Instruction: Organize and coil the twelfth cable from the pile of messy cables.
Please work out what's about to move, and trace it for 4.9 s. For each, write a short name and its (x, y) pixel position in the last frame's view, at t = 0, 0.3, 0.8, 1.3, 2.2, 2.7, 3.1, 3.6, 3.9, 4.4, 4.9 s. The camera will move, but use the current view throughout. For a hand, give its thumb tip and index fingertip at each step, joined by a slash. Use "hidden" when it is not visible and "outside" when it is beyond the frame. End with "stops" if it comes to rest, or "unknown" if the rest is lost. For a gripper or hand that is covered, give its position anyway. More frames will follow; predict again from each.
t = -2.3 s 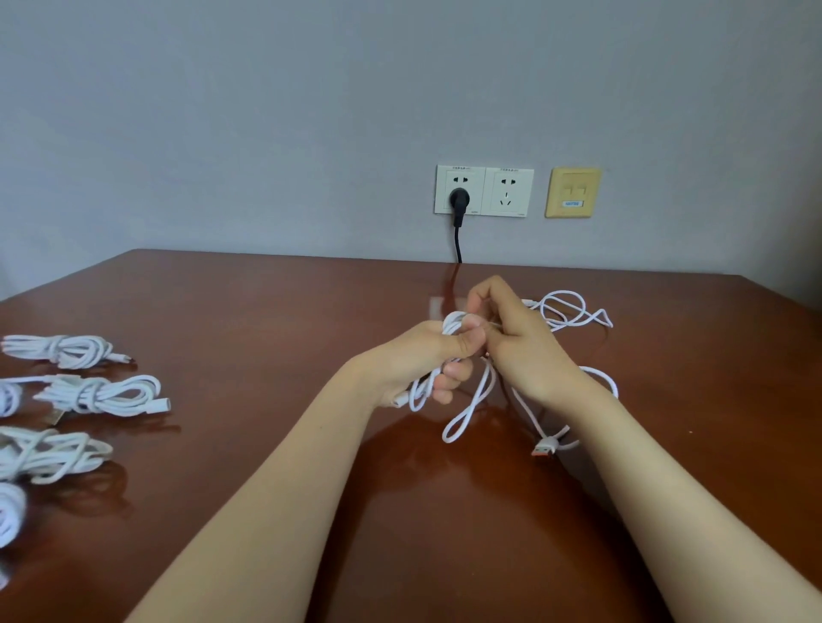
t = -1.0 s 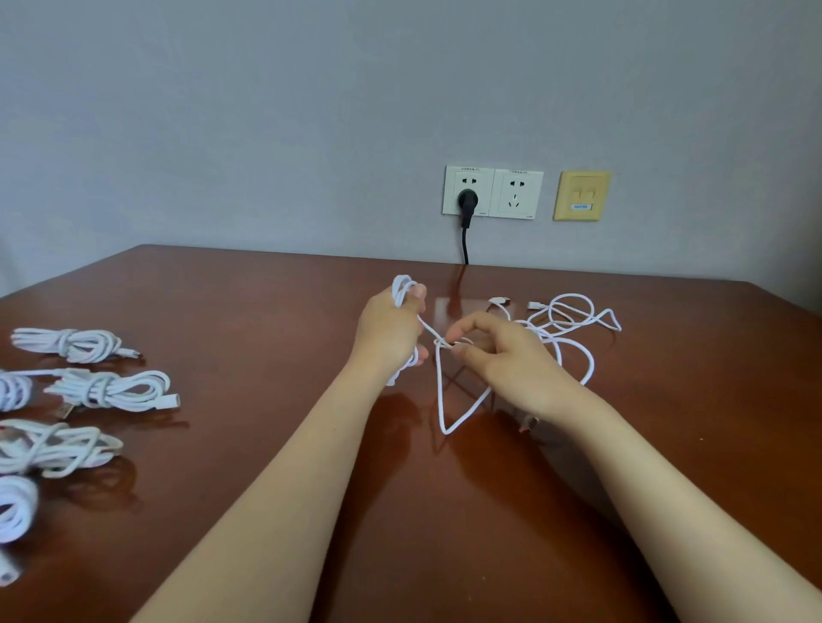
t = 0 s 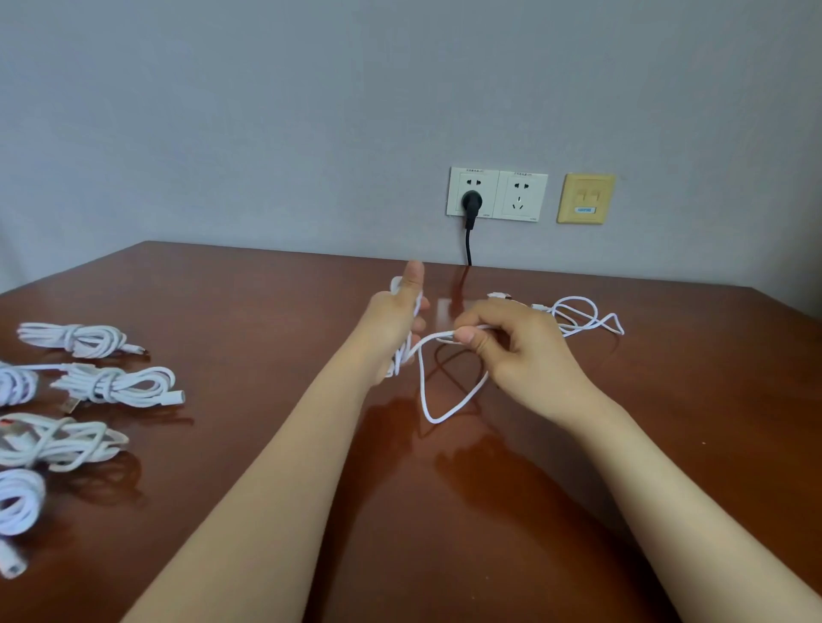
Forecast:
white USB cable: (406, 339) (450, 350) (442, 353) (412, 324) (435, 325) (461, 328) (467, 330) (474, 350) (478, 356) (461, 322) (459, 301)
left hand: (419, 255)/(432, 310) (467, 262)/(475, 341) (481, 368)/(475, 372) (445, 294)/(468, 303) (462, 284)/(476, 301) (480, 360)/(496, 336) (487, 380)/(488, 358) (503, 407)/(476, 378) (506, 390)/(494, 382) (494, 287)/(501, 328) (483, 265)/(494, 300)
right hand: (457, 328)/(450, 338) (464, 319)/(476, 315) (459, 344)/(485, 344) (525, 344)/(473, 326) (487, 302)/(477, 291) (481, 329)/(459, 309) (475, 333)/(473, 323) (494, 341)/(488, 351) (459, 312)/(474, 354) (516, 272)/(518, 324) (479, 304)/(461, 329)

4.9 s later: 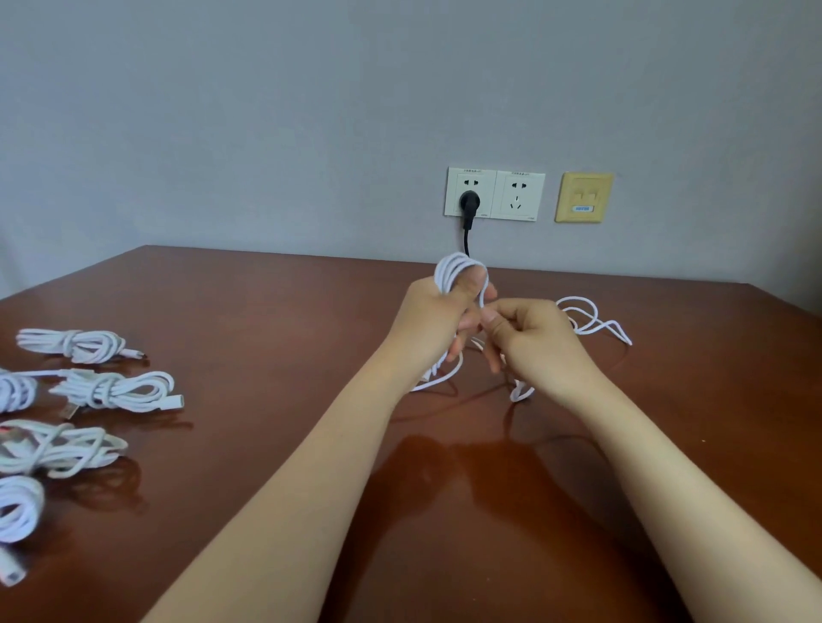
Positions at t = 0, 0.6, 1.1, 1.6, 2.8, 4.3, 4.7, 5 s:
white USB cable: (457, 302) (400, 305) (388, 335) (457, 354) (406, 313) (469, 338) (489, 347) (502, 357)
left hand: (481, 265)/(492, 301) (380, 246)/(396, 267) (391, 260)/(397, 295) (513, 292)/(493, 347) (408, 265)/(422, 290) (477, 342)/(511, 339) (524, 387)/(529, 360) unknown
right hand: (477, 305)/(459, 330) (453, 322)/(485, 362) (463, 315)/(471, 334) (488, 305)/(489, 317) (469, 315)/(463, 332) (473, 290)/(486, 315) (471, 287)/(471, 335) (494, 290)/(528, 351)

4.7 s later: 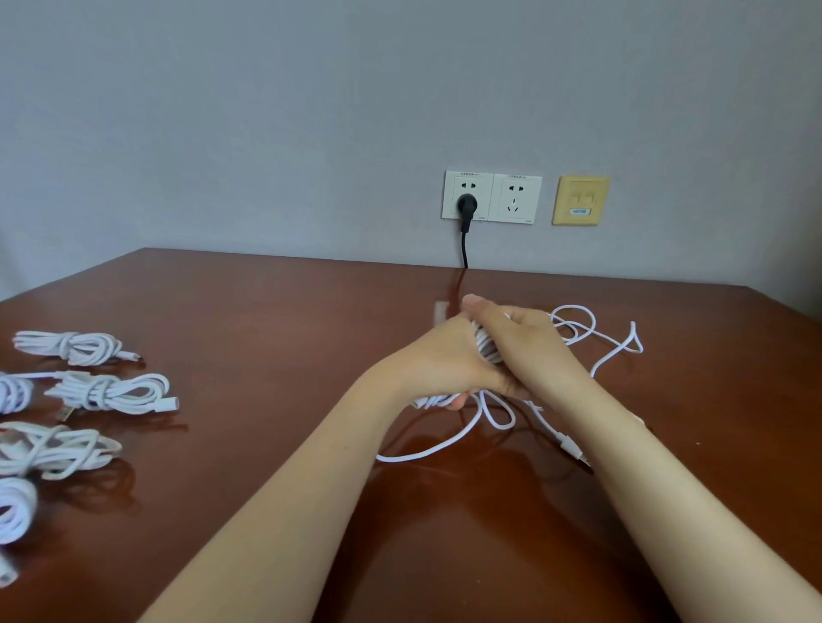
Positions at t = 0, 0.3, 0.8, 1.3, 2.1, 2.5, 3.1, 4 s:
white USB cable: (483, 349) (496, 359) (501, 363) (507, 347) (503, 391) (479, 306) (446, 302) (500, 328)
right hand: (465, 290)/(466, 338) (488, 292)/(521, 353) (511, 282)/(545, 323) (522, 285)/(541, 334) (470, 344)/(482, 336) (484, 320)/(491, 349) (459, 341)/(453, 340) (512, 335)/(490, 333)

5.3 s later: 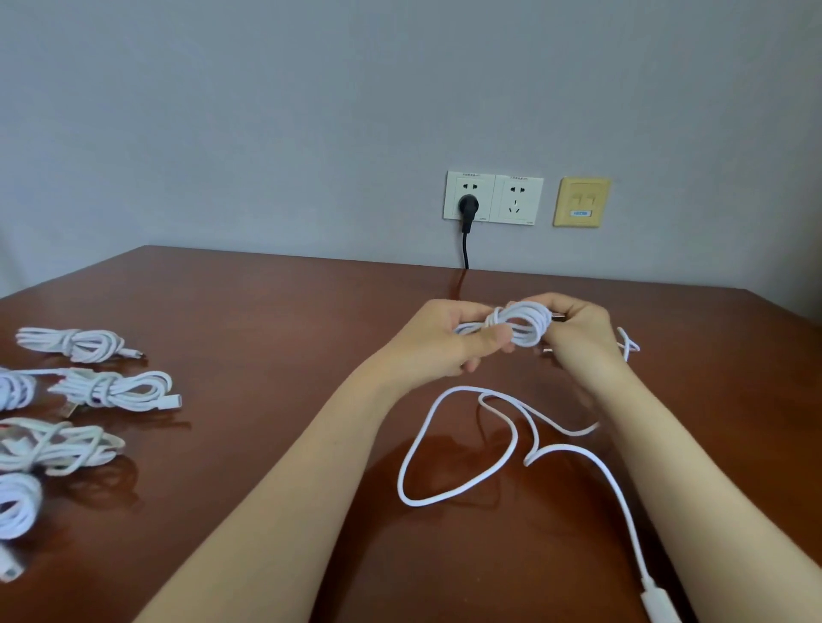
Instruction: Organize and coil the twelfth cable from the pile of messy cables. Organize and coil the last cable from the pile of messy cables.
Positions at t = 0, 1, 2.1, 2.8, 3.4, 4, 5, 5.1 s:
white USB cable: (509, 324) (456, 285) (496, 311) (480, 318) (489, 333) (338, 283) (232, 351) (200, 348)
left hand: (505, 324)/(523, 324) (456, 281)/(467, 296) (496, 313)/(513, 298) (475, 307)/(488, 293) (484, 309)/(484, 295) (307, 257)/(307, 249) (211, 307)/(234, 306) (251, 317)/(274, 325)
right hand: (516, 325)/(509, 314) (480, 317)/(464, 289) (501, 319)/(521, 322) (484, 300)/(481, 306) (479, 298)/(474, 312) (345, 293)/(350, 270) (315, 331)/(301, 333) (351, 332)/(332, 339)

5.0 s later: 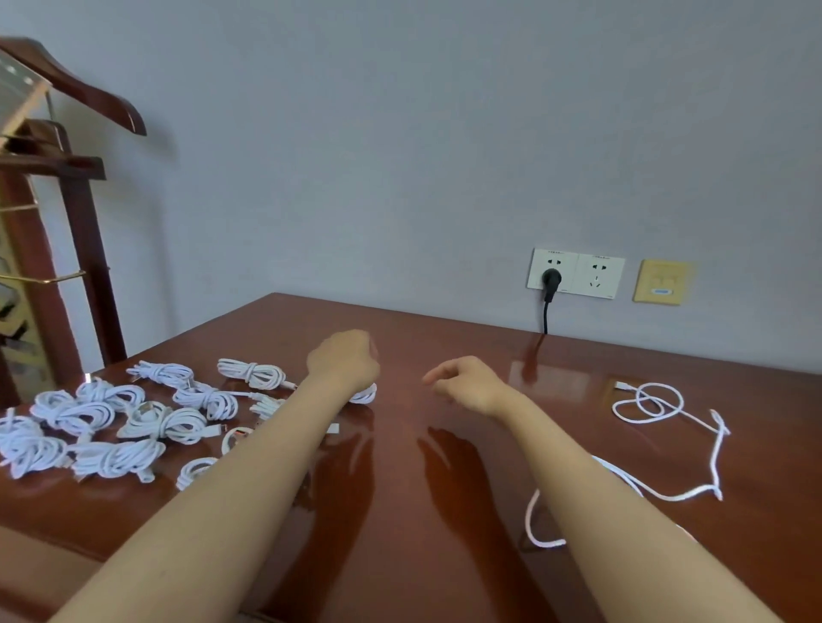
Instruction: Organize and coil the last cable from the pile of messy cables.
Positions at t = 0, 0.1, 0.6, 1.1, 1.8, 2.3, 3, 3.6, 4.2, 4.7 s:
white USB cable: (357, 392) (334, 387) stops
white USB cable: (649, 489) (649, 489) (705, 518) (677, 478) (651, 452) (664, 448) (646, 446) (675, 470) (648, 473) (638, 478)
left hand: (361, 358)/(372, 358) (392, 369)/(403, 376) (548, 505)/(538, 496) (508, 398)/(533, 392) (558, 394)/(553, 371) (571, 312)/(574, 328) (535, 328)/(518, 317) (573, 356)/(579, 377) (534, 389)/(531, 387) (518, 376)/(530, 385)
right hand: (436, 384)/(422, 384) (468, 389)/(451, 393) (603, 495)/(572, 464) (597, 459)/(571, 446) (625, 404)/(617, 387) (602, 328)/(606, 363) (633, 343)/(627, 348) (642, 331)/(623, 324) (617, 373)/(617, 373) (584, 401)/(576, 369)

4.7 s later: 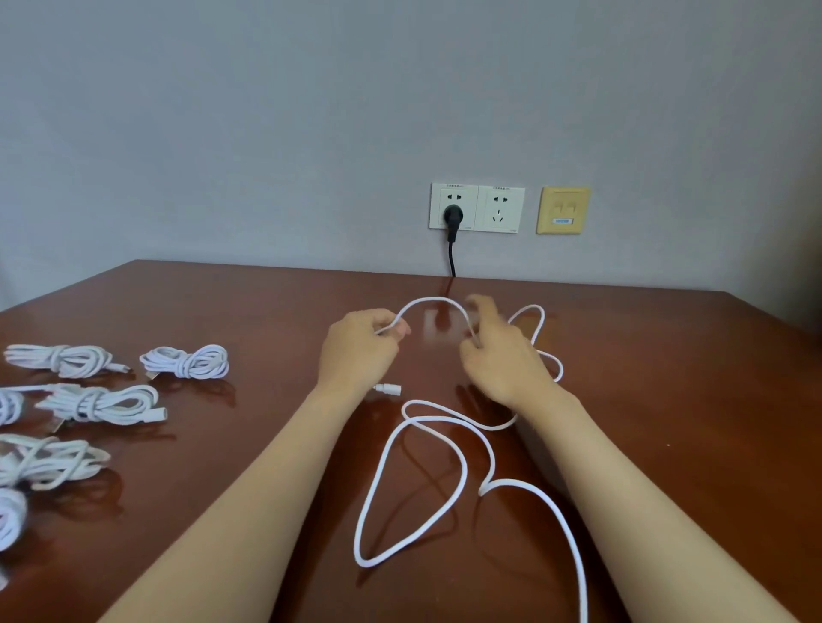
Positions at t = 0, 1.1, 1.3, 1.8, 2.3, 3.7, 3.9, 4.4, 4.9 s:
white USB cable: (478, 425) (462, 422) (460, 424) (461, 422) (460, 420) (457, 441) (454, 446) stops
left hand: (397, 321)/(409, 329) (415, 316)/(443, 335) (417, 320)/(438, 347) (353, 306)/(371, 322) (369, 316)/(376, 327) (403, 308)/(421, 336) (411, 309)/(428, 336) (382, 307)/(396, 333) (343, 297)/(356, 316)
right hand: (468, 340)/(461, 306) (422, 349)/(402, 348) (422, 358)/(402, 358) (410, 350)/(415, 358) (424, 364)/(429, 377) (460, 332)/(462, 348) (433, 340)/(438, 362) (417, 351)/(422, 366) (407, 367)/(412, 378)

